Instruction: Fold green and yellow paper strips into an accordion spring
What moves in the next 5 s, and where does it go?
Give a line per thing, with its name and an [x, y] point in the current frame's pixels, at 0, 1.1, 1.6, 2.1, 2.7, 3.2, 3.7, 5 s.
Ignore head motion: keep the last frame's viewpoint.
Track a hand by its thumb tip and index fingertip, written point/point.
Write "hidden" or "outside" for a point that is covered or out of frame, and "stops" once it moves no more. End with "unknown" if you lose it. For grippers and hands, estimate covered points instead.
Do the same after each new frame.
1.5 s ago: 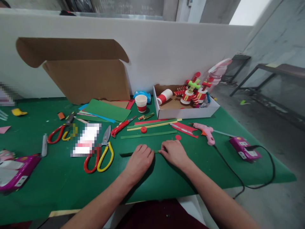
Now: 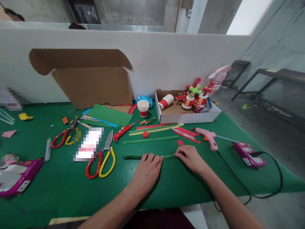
left hand: [157, 165]/[163, 157] [156, 164]/[162, 157] [158, 166]/[161, 159] [126, 158]/[128, 154] [132, 160]/[133, 164] [131, 162]/[132, 165] [129, 164]/[130, 168] [132, 162]/[131, 164]
right hand: [175, 153]/[177, 157] [188, 147]/[186, 151] [159, 183]/[157, 155] unknown

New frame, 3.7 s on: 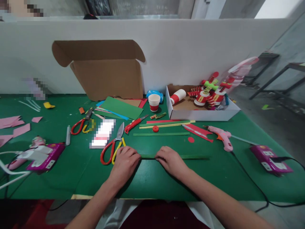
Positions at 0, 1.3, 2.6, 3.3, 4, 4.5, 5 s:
left hand: [139, 156]/[140, 160] [141, 154]/[140, 157] [130, 155]/[141, 148] [153, 169]/[155, 158] [158, 170]/[159, 156] stops
right hand: [156, 158]/[155, 161] [156, 156]/[158, 157] [146, 174]/[146, 157] [166, 168]/[160, 159] [168, 152]/[172, 156] [172, 151]/[173, 153] [158, 186]/[160, 159]

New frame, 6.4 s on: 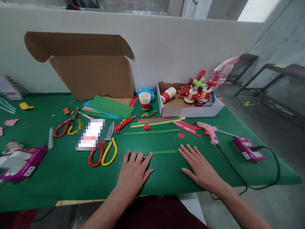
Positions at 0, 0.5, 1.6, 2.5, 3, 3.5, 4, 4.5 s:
left hand: [150, 167]/[151, 154] [149, 167]/[151, 153] [141, 169]/[138, 154] [138, 167]/[144, 156] [139, 165]/[144, 155] stops
right hand: [181, 169]/[177, 149] [160, 179]/[158, 151] [161, 174]/[158, 151] [140, 188]/[141, 155] [171, 175]/[167, 152] [191, 167]/[188, 148] [165, 181]/[165, 155] [218, 162]/[215, 161]

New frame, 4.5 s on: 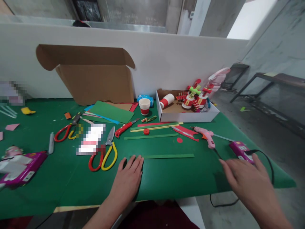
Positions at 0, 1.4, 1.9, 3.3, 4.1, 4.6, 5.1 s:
green paper strip: [158, 156] [157, 151] [146, 125] [154, 144] [146, 149] [149, 141] [149, 133]
left hand: [140, 169]/[145, 159] [147, 152]/[149, 153] [150, 133]/[144, 134] [155, 149]/[153, 158] [154, 138]/[153, 146] stops
right hand: [215, 165]/[213, 164] [167, 149]/[164, 132] [147, 126]/[145, 129] [163, 118]/[163, 121] [146, 129]/[147, 134] [147, 127]/[148, 134] unknown

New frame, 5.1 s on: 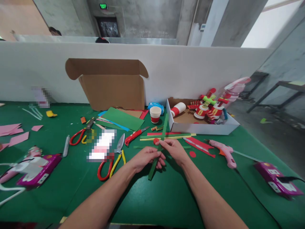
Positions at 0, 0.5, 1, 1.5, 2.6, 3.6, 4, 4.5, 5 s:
green paper strip: [160, 145] [170, 128] [165, 123] [174, 141] [153, 172] [152, 171] [150, 171] [154, 165] [177, 141]
left hand: [166, 152]/[165, 159] [166, 151]/[164, 158] [163, 147]/[160, 154] [166, 165]/[164, 171] [166, 156]/[163, 166] [165, 156]/[163, 165] [165, 158]/[162, 167] [166, 155]/[164, 164] [167, 163]/[164, 172]

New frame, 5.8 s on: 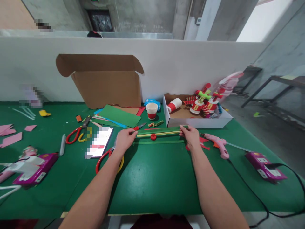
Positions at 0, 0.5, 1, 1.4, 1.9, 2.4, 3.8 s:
yellow paper strip: [162, 135] [162, 135] [162, 135] [161, 136] [170, 135] [181, 135] [172, 132]
left hand: [137, 131]/[136, 135] [139, 129]/[141, 128] [140, 136]/[142, 137] [140, 136]/[141, 138] [141, 131]/[142, 134] [149, 135]/[145, 137] [147, 134]/[144, 138]
right hand: [178, 124]/[181, 128] [181, 127]/[183, 127] [178, 125]/[176, 124] [164, 132]/[161, 133] [156, 137]/[156, 139] [152, 140]/[151, 133] [169, 125]/[165, 127]

